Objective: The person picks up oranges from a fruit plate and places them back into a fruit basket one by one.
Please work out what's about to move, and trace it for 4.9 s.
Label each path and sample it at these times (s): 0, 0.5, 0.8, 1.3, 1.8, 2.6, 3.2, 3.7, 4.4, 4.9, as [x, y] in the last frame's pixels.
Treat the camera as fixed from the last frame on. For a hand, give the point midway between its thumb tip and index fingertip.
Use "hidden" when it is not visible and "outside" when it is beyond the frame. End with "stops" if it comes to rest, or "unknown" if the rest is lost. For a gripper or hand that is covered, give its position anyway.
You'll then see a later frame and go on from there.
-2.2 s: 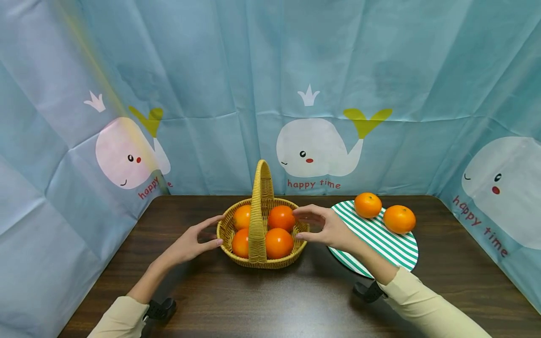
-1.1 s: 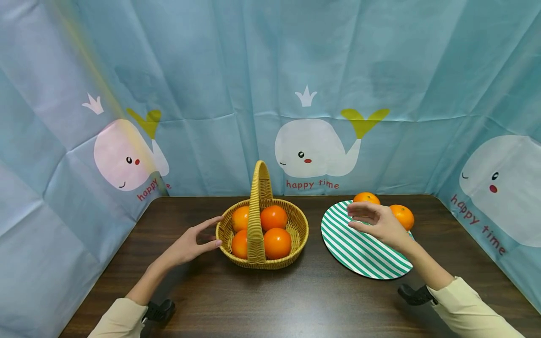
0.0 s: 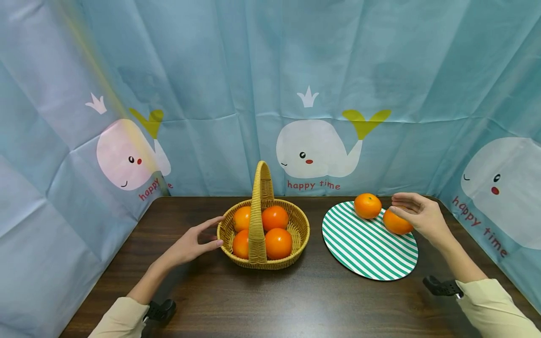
orange: [398, 221] [398, 221] [398, 221] [398, 221] [399, 219] [409, 211] [394, 202] [372, 199] [338, 203] [315, 208]
right hand: [391, 205] [397, 202] [401, 202] [404, 208] [400, 216] [412, 210] [398, 202] [375, 199] [339, 203] [316, 207]

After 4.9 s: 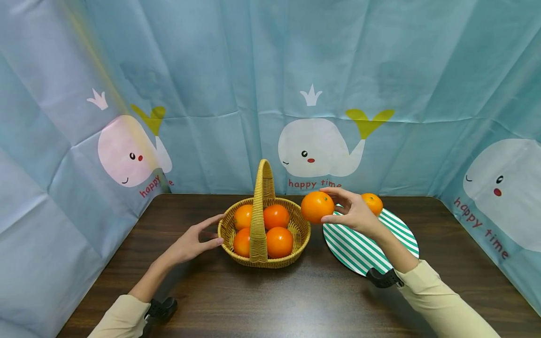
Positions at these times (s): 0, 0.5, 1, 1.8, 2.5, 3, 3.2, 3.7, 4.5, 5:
orange: [317, 207] [303, 216] [296, 217] stops
orange: [369, 205] [369, 205] [369, 205] [369, 205] [369, 205] [369, 205] [367, 206] [363, 204] [342, 193] [324, 191]
right hand: [317, 206] [300, 214] [303, 214] [360, 217] [391, 208] [374, 204] [370, 204] [362, 202] [341, 191] [324, 189]

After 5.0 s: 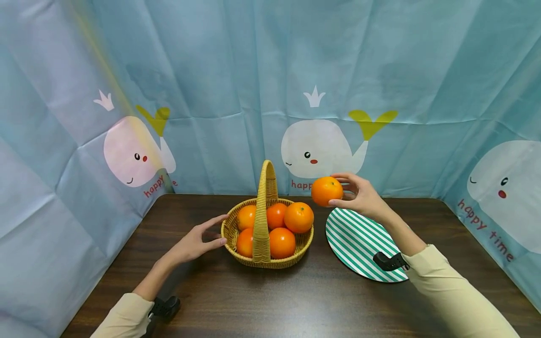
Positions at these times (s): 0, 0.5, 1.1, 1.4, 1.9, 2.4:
orange: [327, 192] [310, 190] [294, 193] [289, 194] [284, 197] [263, 216]
right hand: [327, 190] [310, 188] [293, 191] [288, 192] [283, 194] [288, 195]

